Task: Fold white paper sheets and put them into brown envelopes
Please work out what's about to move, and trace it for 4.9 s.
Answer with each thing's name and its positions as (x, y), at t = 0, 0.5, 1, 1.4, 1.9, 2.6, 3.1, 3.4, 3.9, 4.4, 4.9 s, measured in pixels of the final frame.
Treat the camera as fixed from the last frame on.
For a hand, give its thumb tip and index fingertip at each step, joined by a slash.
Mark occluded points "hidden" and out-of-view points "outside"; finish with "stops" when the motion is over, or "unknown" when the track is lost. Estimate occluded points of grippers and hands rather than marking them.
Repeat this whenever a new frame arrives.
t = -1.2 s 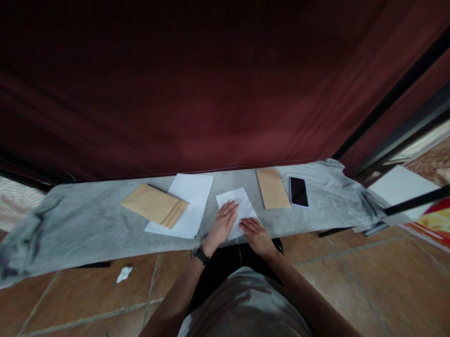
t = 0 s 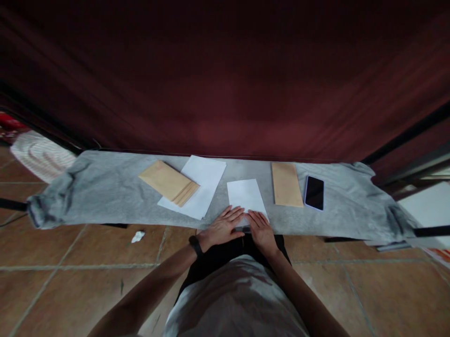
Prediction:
folded white paper sheet: (247, 202) (244, 203) (244, 204) (245, 202) (245, 198) (244, 194) stops
left hand: (242, 230)/(247, 216) (229, 224)/(241, 218) (227, 226)/(243, 221) (231, 224)/(237, 222) (230, 207)/(230, 210) (231, 193)/(230, 195) (231, 188)/(228, 190) (232, 189)/(228, 189) (236, 191)/(235, 187) (239, 199)/(235, 187) (235, 202)/(237, 188)
right hand: (252, 226)/(244, 216) (258, 227)/(249, 219) (261, 227)/(253, 219) (260, 225)/(254, 221) (260, 209)/(259, 211) (258, 197)/(261, 197) (257, 190)/(262, 189) (249, 193)/(251, 185) (245, 198)/(248, 187) (250, 197)/(253, 186) (236, 201)/(235, 190)

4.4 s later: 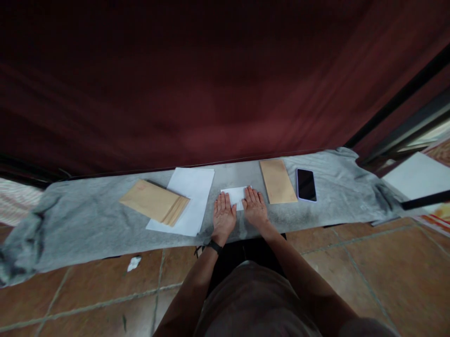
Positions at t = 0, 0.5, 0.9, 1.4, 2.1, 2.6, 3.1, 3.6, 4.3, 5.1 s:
left hand: (233, 207)/(227, 194) (230, 210)/(229, 195) (233, 207)/(226, 195) (249, 203)/(248, 192) (231, 210)/(227, 197) (229, 211)/(228, 198) (249, 205)/(246, 192) (233, 205)/(229, 193) stops
right hand: (244, 202)/(245, 190) (230, 209)/(227, 197) (242, 208)/(244, 195) (246, 210)/(245, 196) (244, 207)/(246, 195) (233, 210)/(234, 197) (243, 211)/(241, 197) (244, 207)/(247, 194) (241, 201)/(242, 189) (243, 219)/(244, 205)

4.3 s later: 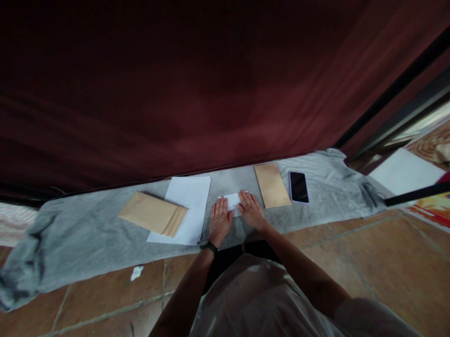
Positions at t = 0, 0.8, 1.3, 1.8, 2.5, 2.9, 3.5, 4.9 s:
left hand: (231, 212)/(226, 200) (233, 212)/(229, 199) (235, 219)/(231, 205) (221, 223)/(227, 213) (228, 210)/(220, 203) unknown
right hand: (239, 207)/(239, 195) (241, 225)/(241, 211) (242, 224)/(244, 209) (242, 222)/(244, 210) (241, 202)/(238, 202) (249, 205)/(249, 206) (242, 215)/(241, 204) (237, 211)/(235, 200)

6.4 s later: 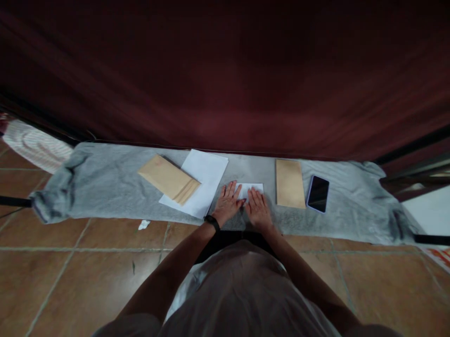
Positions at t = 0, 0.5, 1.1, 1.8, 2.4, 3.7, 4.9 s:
left hand: (243, 201)/(240, 187) (242, 200)/(241, 186) (242, 218)/(244, 202) (240, 218)/(243, 204) (241, 218)/(244, 204) (234, 200)/(233, 188) (236, 192)/(237, 189)
right hand: (247, 205)/(250, 192) (253, 213)/(258, 199) (257, 219)/(257, 205) (247, 204)/(250, 191) (250, 220)/(252, 206) (260, 203)/(263, 194) (253, 204)/(251, 194)

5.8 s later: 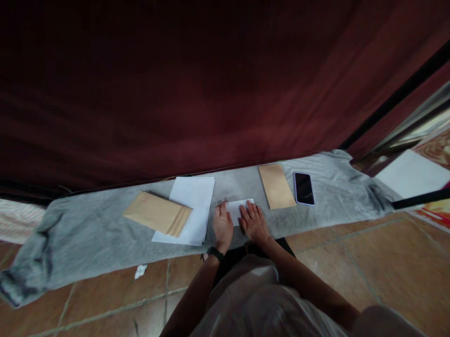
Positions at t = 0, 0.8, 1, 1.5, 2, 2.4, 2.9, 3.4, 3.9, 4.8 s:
left hand: (227, 213)/(225, 202) (236, 222)/(233, 208) (236, 223)/(233, 208) (233, 223)/(231, 209) (239, 234)/(240, 219) (242, 242)/(242, 227) (241, 241)/(242, 229) (241, 240)/(241, 227) (235, 243)/(235, 224) (232, 219)/(227, 206)
right hand: (242, 220)/(241, 207) (248, 219)/(249, 205) (246, 220)/(247, 207) (245, 226)/(246, 211) (248, 226)/(247, 212) (239, 226)/(233, 217) (229, 217)/(225, 209) (236, 223)/(233, 212) (252, 230)/(251, 214) (253, 231)/(252, 215)

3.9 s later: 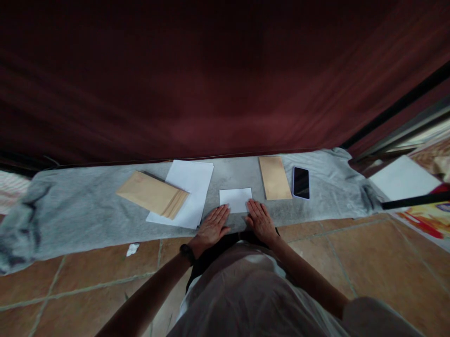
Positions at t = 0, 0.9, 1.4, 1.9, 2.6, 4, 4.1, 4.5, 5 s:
left hand: (229, 229)/(230, 211) (228, 206)/(224, 193) (227, 207)/(224, 195) (224, 206)/(220, 194) (225, 204)/(226, 205) (233, 205)/(228, 192) stops
right hand: (247, 218)/(247, 203) (248, 219)/(248, 204) (241, 221)/(240, 207) (242, 219)/(240, 206) (252, 192)/(251, 194) (239, 210)/(241, 197) (241, 210)/(245, 197) (239, 207)/(240, 194) (243, 204)/(244, 192)

